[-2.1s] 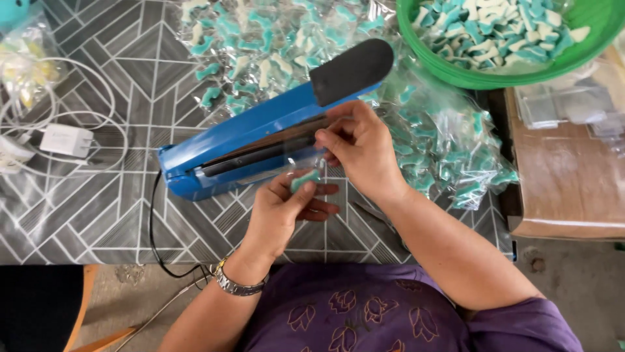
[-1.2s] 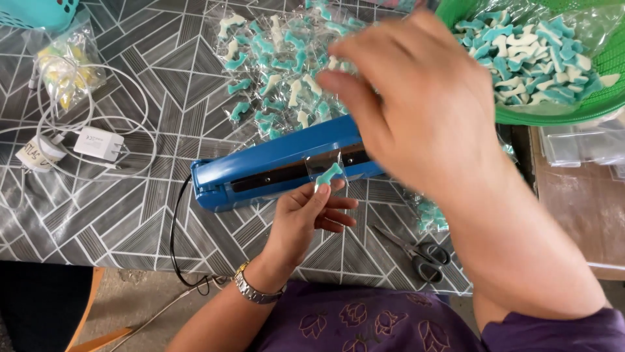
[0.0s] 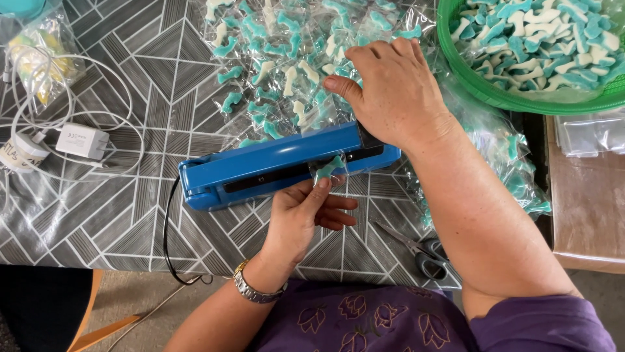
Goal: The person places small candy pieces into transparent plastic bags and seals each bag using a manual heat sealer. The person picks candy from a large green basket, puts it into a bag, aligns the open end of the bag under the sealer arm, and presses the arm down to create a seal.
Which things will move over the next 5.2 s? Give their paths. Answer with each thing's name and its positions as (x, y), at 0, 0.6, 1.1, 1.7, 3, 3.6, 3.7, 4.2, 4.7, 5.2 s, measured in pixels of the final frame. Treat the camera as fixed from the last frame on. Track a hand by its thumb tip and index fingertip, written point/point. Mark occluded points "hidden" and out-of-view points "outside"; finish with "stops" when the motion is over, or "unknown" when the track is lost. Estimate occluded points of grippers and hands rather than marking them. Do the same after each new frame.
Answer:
blue heat sealer arm with black handle: (305, 149) (302, 150) (300, 150) (301, 150) (315, 143) (314, 135) stops
left hand: (327, 178)/(340, 194) (329, 183)/(343, 189) (338, 192)/(346, 188) (335, 184)/(346, 188) (334, 179)/(346, 186) (330, 179)/(343, 187) (330, 180)/(342, 187) (328, 178)/(340, 196) (331, 175)/(342, 193) (334, 163)/(340, 181)
right hand: (337, 86)/(346, 51) (340, 89)/(346, 61) (337, 89)/(345, 73) (338, 90)/(342, 75) (377, 56)/(378, 71) (336, 203)/(339, 142) (335, 209)/(337, 145) (316, 217)/(312, 156) (337, 210)/(333, 148) (380, 198)/(368, 136)

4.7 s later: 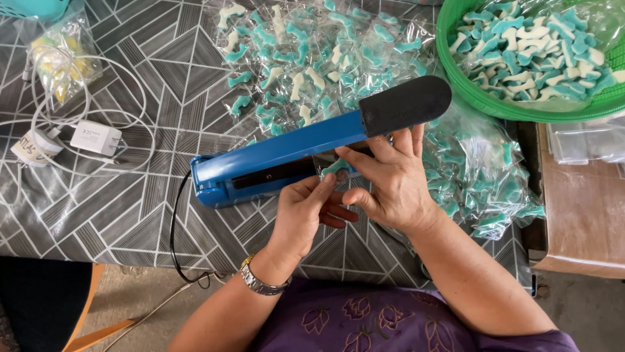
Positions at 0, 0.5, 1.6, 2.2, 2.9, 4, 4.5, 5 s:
blue heat sealer arm with black handle: (322, 135) (322, 135) hidden (314, 146) (312, 147) (309, 148) (308, 148) (314, 144)
left hand: (335, 174)/(345, 192) (338, 162)/(343, 180) (334, 184)/(347, 182) (335, 186)/(347, 183) (335, 186)/(347, 184) (341, 185)/(348, 186) stops
right hand: (341, 206)/(338, 148) (382, 194)/(371, 138) unknown

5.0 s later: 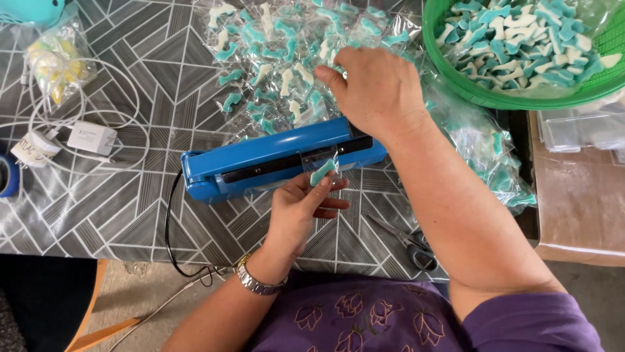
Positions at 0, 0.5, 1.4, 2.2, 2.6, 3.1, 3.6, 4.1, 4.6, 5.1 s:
blue heat sealer arm with black handle: (303, 139) (304, 125) stops
clear plastic bag strip containing teal candy: (320, 164) (320, 159) (317, 161) (320, 156) (324, 147) (331, 172) (335, 185) (341, 190) (336, 195) (342, 183)
left hand: (329, 179)/(335, 177) (322, 176)/(333, 171) (321, 176)/(331, 172) (318, 168)/(329, 160) (314, 150)/(327, 143) (339, 206)/(332, 167) (323, 158)/(335, 146) (337, 170)/(339, 166) (345, 168)/(349, 163) (349, 171)/(357, 165)
right hand: (320, 75)/(336, 70) (432, 103)/(416, 53) (302, 205)/(306, 142) (353, 193)/(338, 131) (385, 175)/(364, 126) (342, 192)/(339, 187) (342, 226)/(345, 219) (446, 109)/(447, 107) (476, 44)/(491, 54) (501, 87)/(510, 72)

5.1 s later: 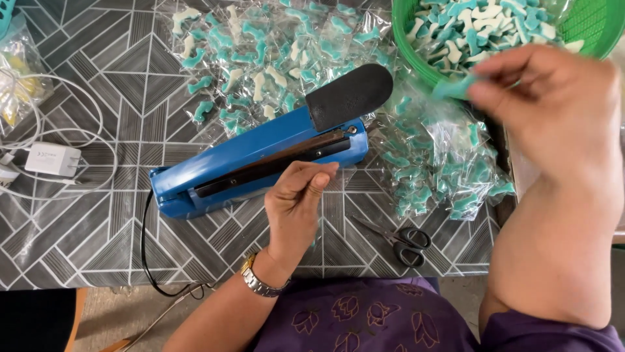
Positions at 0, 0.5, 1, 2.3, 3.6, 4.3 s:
clear plastic bag strip containing teal candy: (320, 191) (333, 206) (331, 202) (333, 202) (323, 198) (339, 209)
teal and white dolphin-shaped candy: (453, 89) (356, 174) (355, 168) (354, 173) (329, 180) (342, 203)
left hand: (326, 178)/(334, 171) (340, 193)/(340, 171) (335, 193)/(334, 169) (338, 200)/(328, 168) (322, 192)/(323, 168) (340, 234)/(331, 184)
right hand: (470, 83)/(478, 68) (370, 169)/(363, 155) (366, 168)/(367, 156) (360, 172)/(363, 160) (336, 194)/(342, 172) (354, 191)/(357, 199)

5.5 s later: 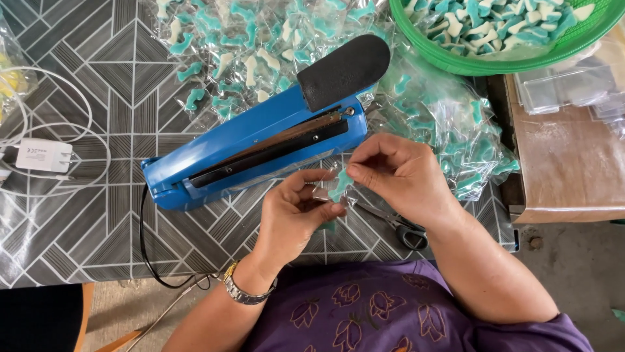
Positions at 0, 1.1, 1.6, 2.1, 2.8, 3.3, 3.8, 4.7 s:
clear plastic bag strip containing teal candy: (337, 191) (334, 202) (342, 200) (325, 201) (332, 181) (332, 171) (322, 164) (283, 170)
teal and white dolphin-shaped candy: (341, 184) (332, 205) (347, 200) (329, 197) (331, 191) (331, 193) (328, 193) (281, 162)
left hand: (346, 209)/(333, 176) (338, 212)/(320, 166) (343, 204)/(336, 200) (327, 189)/(321, 187) (329, 205)/(308, 164) (330, 209)/(312, 173) (319, 193)/(311, 173) (291, 174)/(280, 202)
right hand: (349, 168)/(352, 160) (343, 193)/(356, 192) (335, 189)/(342, 168) (331, 187)/(341, 153) (340, 186)/(355, 146) (341, 186)/(357, 150) (333, 181)/(345, 147) (286, 188)/(278, 137)

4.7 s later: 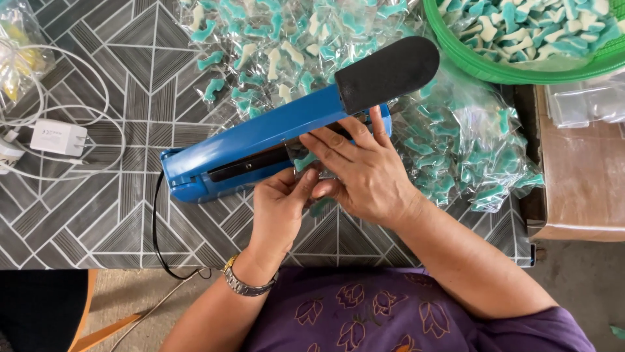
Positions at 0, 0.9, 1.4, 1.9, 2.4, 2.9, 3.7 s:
blue heat sealer arm with black handle: (301, 112) (294, 121) (293, 131) stops
left hand: (314, 173)/(301, 201) (310, 161)/(324, 166) (314, 161)/(328, 166) (319, 171)/(329, 165) (327, 177)/(333, 166) (316, 191)/(329, 164) (322, 175)/(335, 166)
right hand: (312, 188)/(305, 135) (297, 58)/(321, 24) (319, 69)/(322, 38) (319, 69)/(321, 45) (319, 69)/(323, 56) (319, 70)/(322, 65) (319, 72)/(322, 64)

